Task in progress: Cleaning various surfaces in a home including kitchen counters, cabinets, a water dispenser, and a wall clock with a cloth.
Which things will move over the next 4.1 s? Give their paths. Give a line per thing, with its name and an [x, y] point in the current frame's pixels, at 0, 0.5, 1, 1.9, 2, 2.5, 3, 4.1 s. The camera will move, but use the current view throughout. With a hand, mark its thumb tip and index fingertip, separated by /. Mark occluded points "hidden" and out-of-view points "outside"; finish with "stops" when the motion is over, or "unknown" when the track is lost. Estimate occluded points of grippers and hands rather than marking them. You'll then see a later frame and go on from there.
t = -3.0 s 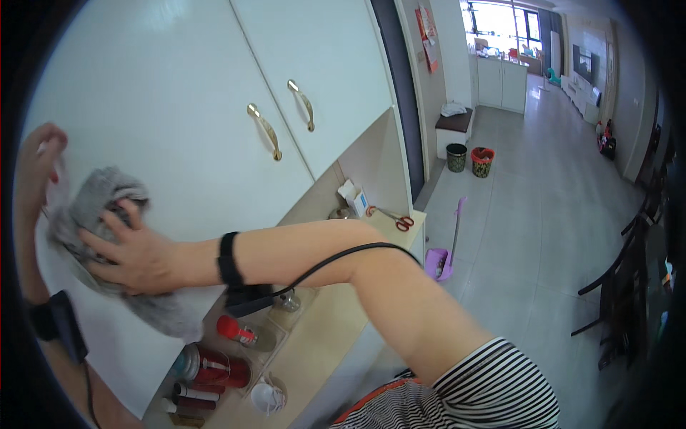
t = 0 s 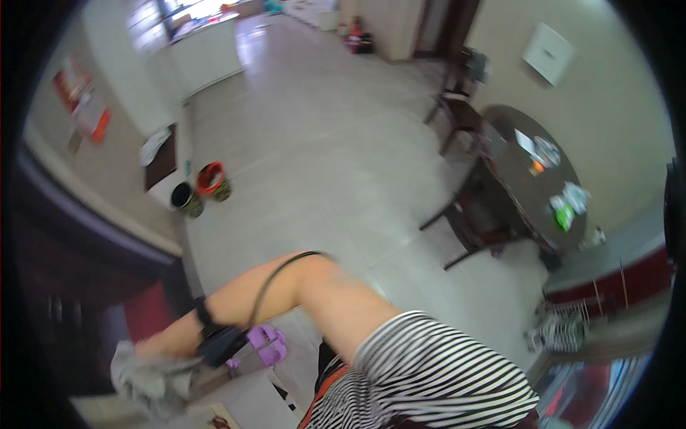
gray cleaning cloth with orange patch: [153, 383] [153, 258] [133, 206] [111, 218] [109, 221] [99, 204] [118, 195] [256, 72]
right hand: [137, 371]/[135, 380] [139, 268]/[139, 267] [126, 212]/[125, 212] [80, 175]/[83, 173] [74, 173]/[75, 163] [62, 165]/[65, 159] [119, 178]/[126, 195] [272, 77]/[276, 73]

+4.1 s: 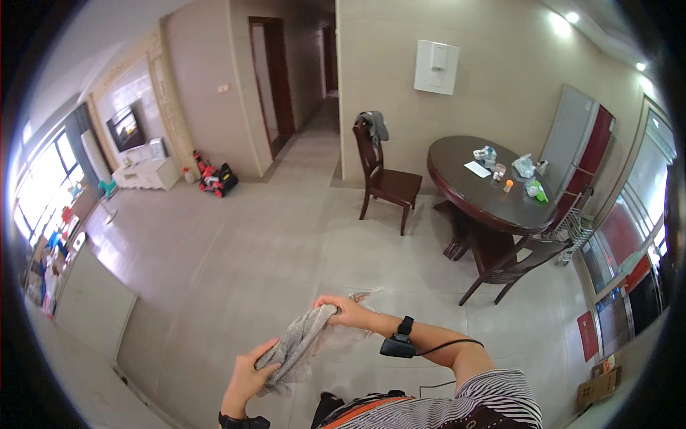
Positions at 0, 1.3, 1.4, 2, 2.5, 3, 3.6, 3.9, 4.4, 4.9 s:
gray cleaning cloth with orange patch: [300, 338] [304, 157] [304, 154] [312, 114] [318, 105] [320, 90] [338, 93] [379, 110] [429, 90] [463, 83]
left hand: [266, 360]/[262, 336] [291, 158]/[290, 161] [291, 154]/[290, 157] [299, 104]/[295, 101] [312, 100]/[314, 104] [326, 88]/[329, 88] [349, 87]/[358, 80] [366, 84]/[375, 74] [383, 75]/[393, 64] [394, 81]/[403, 69]
right hand: [318, 320]/[311, 308] [309, 138]/[307, 147] [310, 135]/[308, 143] [322, 122]/[331, 121] [321, 107]/[319, 107] [321, 87]/[322, 88] [346, 87]/[351, 89] [387, 102]/[397, 100] [428, 87]/[436, 80] [462, 77]/[464, 76]

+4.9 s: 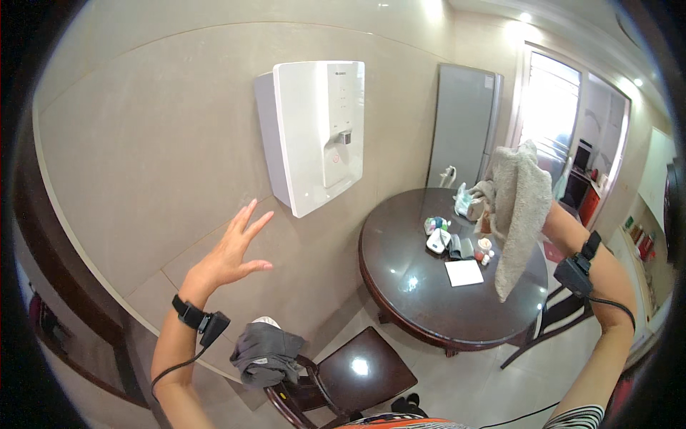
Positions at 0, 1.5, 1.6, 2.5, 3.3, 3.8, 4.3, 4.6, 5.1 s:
gray cleaning cloth with orange patch: [514, 209] [371, 53] [319, 74] [278, 81] [325, 61] [261, 69] [292, 70] [318, 76] [340, 140]
left hand: [266, 270]/[265, 214] [288, 93]/[247, 61] [253, 115]/[212, 87] [275, 103]/[243, 87] [281, 99]/[258, 83] [277, 98]/[248, 79] [274, 99]/[252, 87] [268, 99]/[246, 89] [261, 99]/[239, 88]
right hand: [494, 186]/[486, 173] [351, 27]/[347, 28] [294, 53]/[293, 69] [250, 79]/[254, 85] [307, 65]/[310, 59] [272, 50]/[271, 46] [312, 66]/[305, 51] [330, 87]/[328, 69] [337, 152]/[335, 141]

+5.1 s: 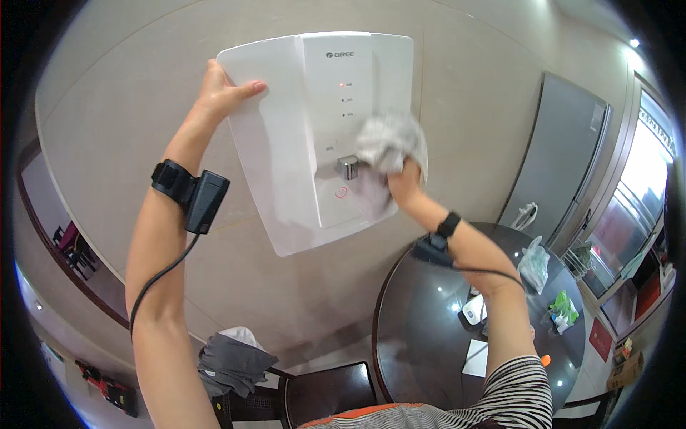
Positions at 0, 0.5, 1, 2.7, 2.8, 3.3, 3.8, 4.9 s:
gray cleaning cloth with orange patch: [388, 148] [290, 138] [389, 188] [385, 230] [362, 241] [293, 285] [305, 263] hidden
left hand: [259, 80]/[235, 64] outside [285, 104]/[296, 22] unknown
right hand: [378, 164]/[381, 148] [261, 159]/[258, 143] [369, 179]/[370, 166] [337, 222]/[342, 206] [321, 242]/[323, 226] [271, 296]/[266, 280] [320, 287]/[314, 275] [369, 273]/[370, 271]

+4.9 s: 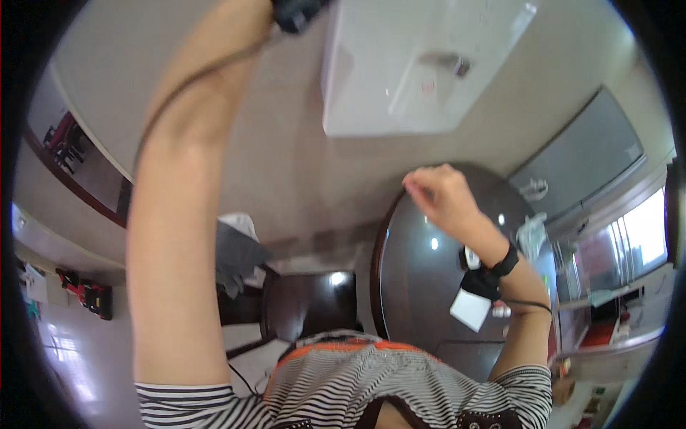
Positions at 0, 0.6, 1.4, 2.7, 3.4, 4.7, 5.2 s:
gray cleaning cloth with orange patch: hidden [236, 71] [216, 72] [118, 296] hidden [127, 91] [101, 44]
left hand: outside [250, 78]/[252, 57] [213, 89]/[215, 66] [158, 376]/[143, 361] [94, 341]/[88, 321] [64, 230]/[60, 209] [78, 208]/[71, 179]
right hand: [404, 187]/[406, 186] [366, 283]/[368, 281] [351, 314]/[356, 315] [142, 243]/[135, 249] unknown

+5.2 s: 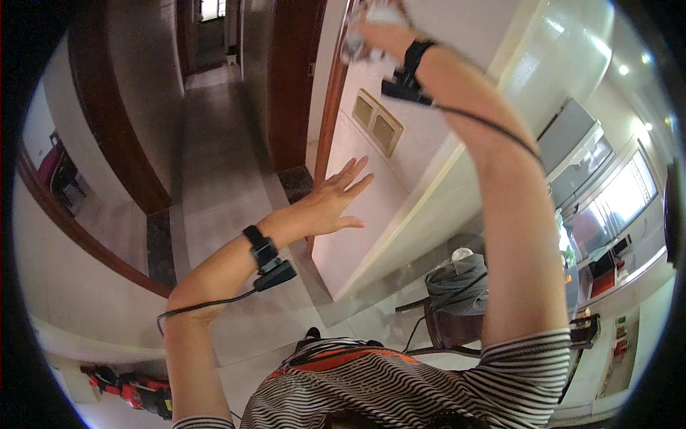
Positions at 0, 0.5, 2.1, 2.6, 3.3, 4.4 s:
gray cleaning cloth with orange patch: [373, 28] hidden [339, 207] [367, 255] [447, 422] outside
left hand: [368, 227]/[384, 180] [354, 186]/[373, 147] [331, 298]/[349, 305] [330, 277]/[351, 281] [442, 365]/[456, 353] outside
right hand: [388, 8]/outside outside [368, 205]/[367, 197] [369, 269]/[356, 252] [470, 427]/[472, 411] outside

